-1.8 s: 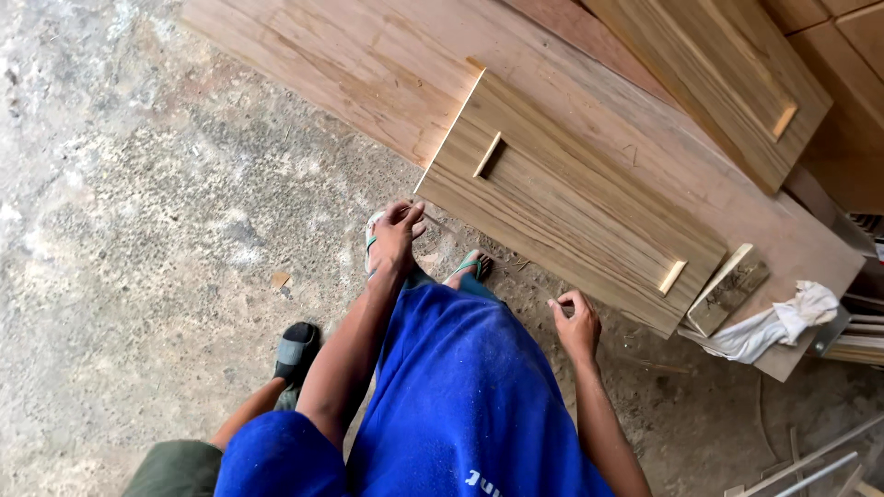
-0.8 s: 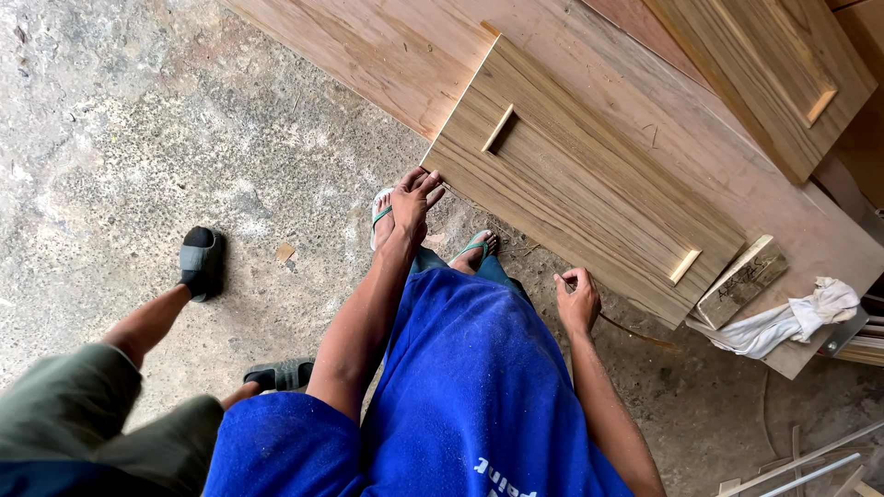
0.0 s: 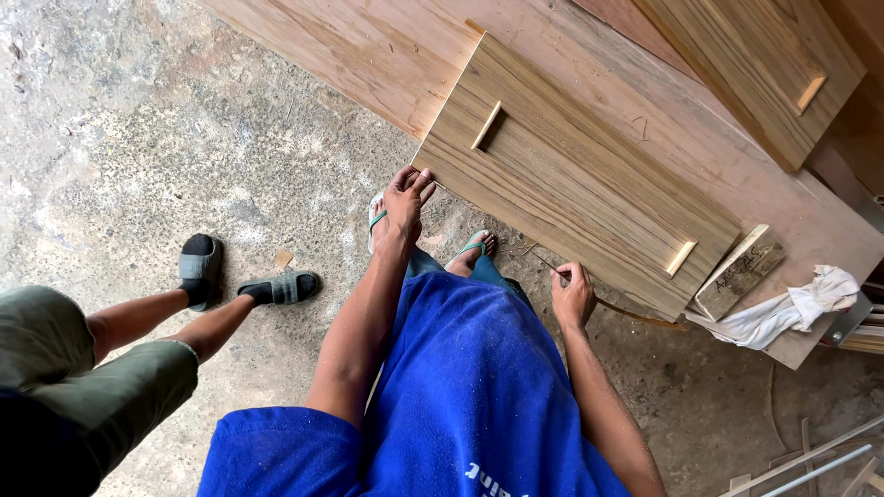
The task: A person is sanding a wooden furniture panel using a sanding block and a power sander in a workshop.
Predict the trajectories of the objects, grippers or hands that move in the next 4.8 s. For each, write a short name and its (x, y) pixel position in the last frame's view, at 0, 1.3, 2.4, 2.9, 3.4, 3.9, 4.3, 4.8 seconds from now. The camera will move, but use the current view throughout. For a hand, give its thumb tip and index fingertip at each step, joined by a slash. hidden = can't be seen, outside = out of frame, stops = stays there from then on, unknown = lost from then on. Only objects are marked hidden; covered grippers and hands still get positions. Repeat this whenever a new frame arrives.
left hand: (430, 169)/(419, 164) (462, 187)/(453, 189) (518, 224)/(509, 222) (548, 243)/(538, 241) (569, 262)/(556, 256) (590, 268)/(574, 258) (618, 283)/(600, 275) (610, 279)/(596, 275)
right hand: (554, 273)/(560, 272) (572, 281)/(574, 276) (597, 294)/(598, 289) (613, 305)/(615, 299) (636, 317)/(640, 314) (654, 316)/(659, 318) (658, 317)/(662, 321) (666, 317)/(676, 319)

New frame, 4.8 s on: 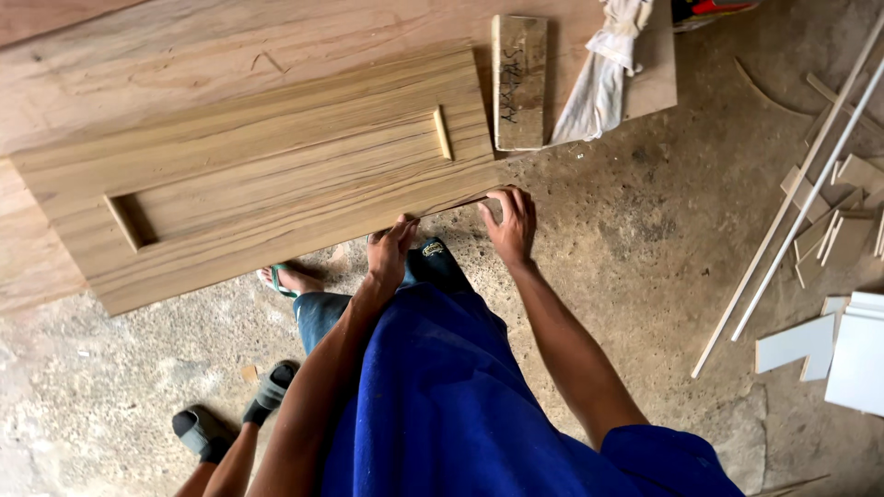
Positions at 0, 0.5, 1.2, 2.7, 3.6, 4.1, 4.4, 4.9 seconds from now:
wooden block with handwriting: (519, 83) (519, 83) (519, 83) (360, 278) (349, 265) (262, 301) (216, 314) (207, 314)
left hand: (405, 216)/(401, 217) (397, 216)/(400, 218) (322, 241)/(314, 246) (267, 229)/(299, 201) (272, 220)/(301, 199) stops
right hand: (481, 202)/(490, 197) (480, 194)/(476, 198) (509, 167)/(515, 182) (350, 269)/(369, 276) (341, 253)/(360, 256) (257, 285)/(271, 290) (212, 298)/(265, 303) (198, 299)/(247, 308)

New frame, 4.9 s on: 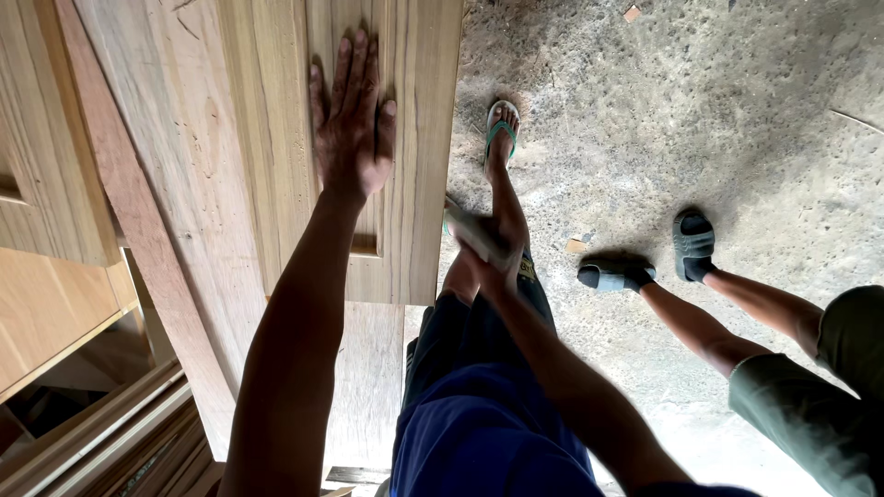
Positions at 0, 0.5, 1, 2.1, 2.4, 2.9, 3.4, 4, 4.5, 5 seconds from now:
wooden block with handwriting: (477, 236) (476, 261) (454, 351) outside outside outside outside (479, 208) (463, 278) (458, 309)
left hand: (387, 101)/(372, 43) (389, 103)/(372, 45) (392, 89)/(376, 35) (386, 20)/outside (378, 14)/outside (380, 7)/outside (384, 9)/outside (385, 14)/outside (388, 26)/outside (376, 20)/(378, 30)
right hand: (456, 236)/(493, 196) (458, 264)/(464, 230) (453, 365)/(453, 335) outside outside outside outside (460, 195)/(474, 183) (449, 252)/(463, 234) (445, 297)/(459, 281)

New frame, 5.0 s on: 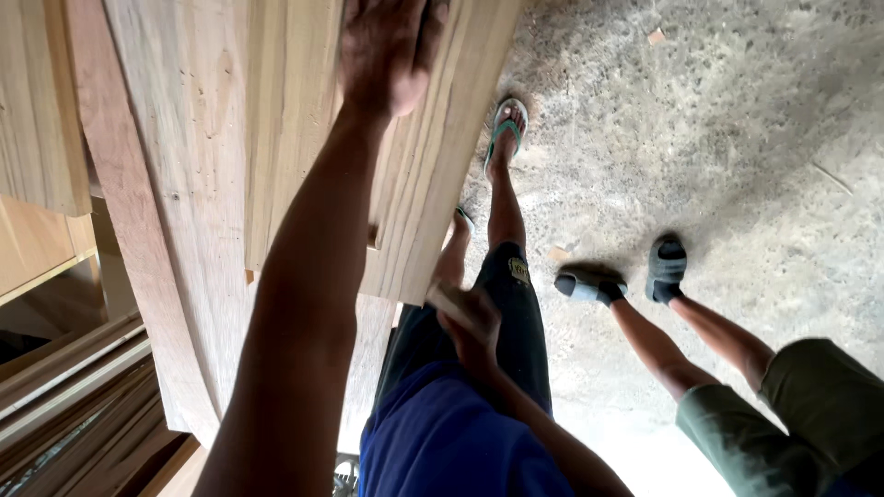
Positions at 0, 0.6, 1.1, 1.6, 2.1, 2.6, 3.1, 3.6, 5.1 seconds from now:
wooden block with handwriting: (460, 312) (565, 2) outside outside outside outside outside (560, 19) (475, 225)
left hand: outside/(433, 9) outside outside (444, 0)/outside outside (445, 2)/outside (445, 1)/outside (449, 8)/outside (442, 6)/(437, 14)
right hand: (448, 298)/(465, 284) (537, 6)/outside outside outside outside outside outside (540, 32)/(562, 27) (483, 236)/(494, 164)

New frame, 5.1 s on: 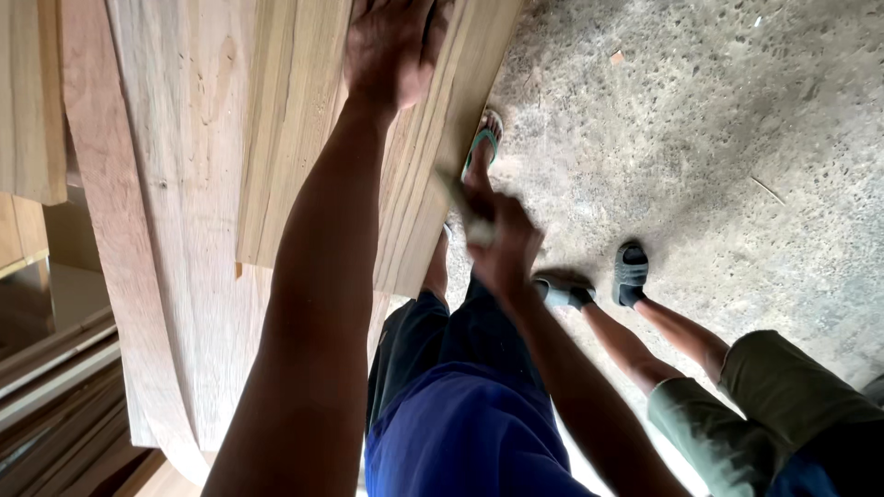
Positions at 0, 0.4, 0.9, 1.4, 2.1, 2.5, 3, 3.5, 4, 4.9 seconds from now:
wooden block with handwriting: (470, 210) (441, 308) (538, 41) outside outside outside outside (535, 48) (438, 340) (546, 42)
left hand: (442, 1)/(434, 11) (439, 8)/outside (447, 6)/outside (446, 0)/outside (450, 0)/outside outside outside outside outside outside
right hand: (477, 221)/(488, 150) (449, 324)/(432, 299) (515, 79)/(538, 44) outside outside outside outside (517, 83)/(526, 38) (449, 323)/(445, 318) (536, 29)/(548, 20)

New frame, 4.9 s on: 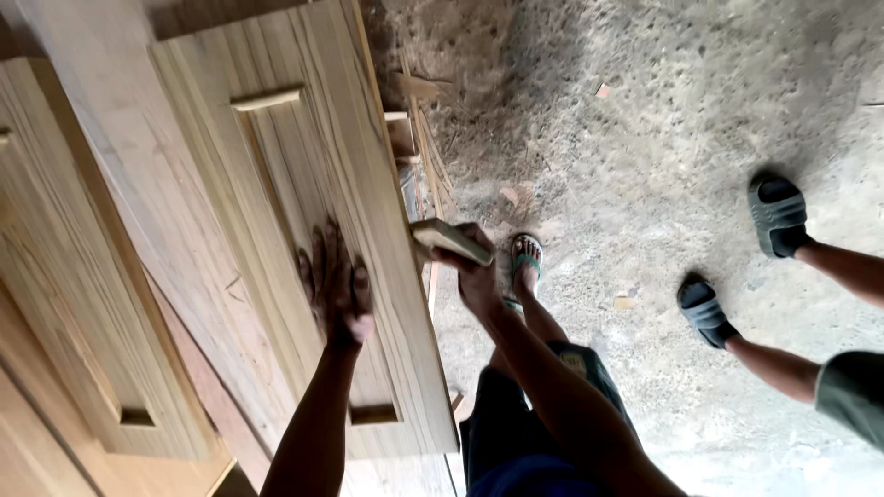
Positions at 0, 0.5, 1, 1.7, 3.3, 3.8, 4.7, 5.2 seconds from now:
wooden block with handwriting: (450, 244) (412, 64) (422, 94) (467, 311) (490, 430) (491, 440) (468, 338) (425, 148)
left hand: (357, 271)/(338, 230) (354, 274)/(338, 238) (356, 272)/(338, 235) (359, 275)/(340, 235) (343, 272)/(344, 284) unknown
right hand: (438, 241)/(444, 230) (387, 76)/(406, 36) (404, 114)/(410, 75) (453, 327)/(471, 313) (484, 443)/(492, 394) (480, 450)/(503, 398) (454, 346)/(456, 347) (415, 164)/(417, 138)

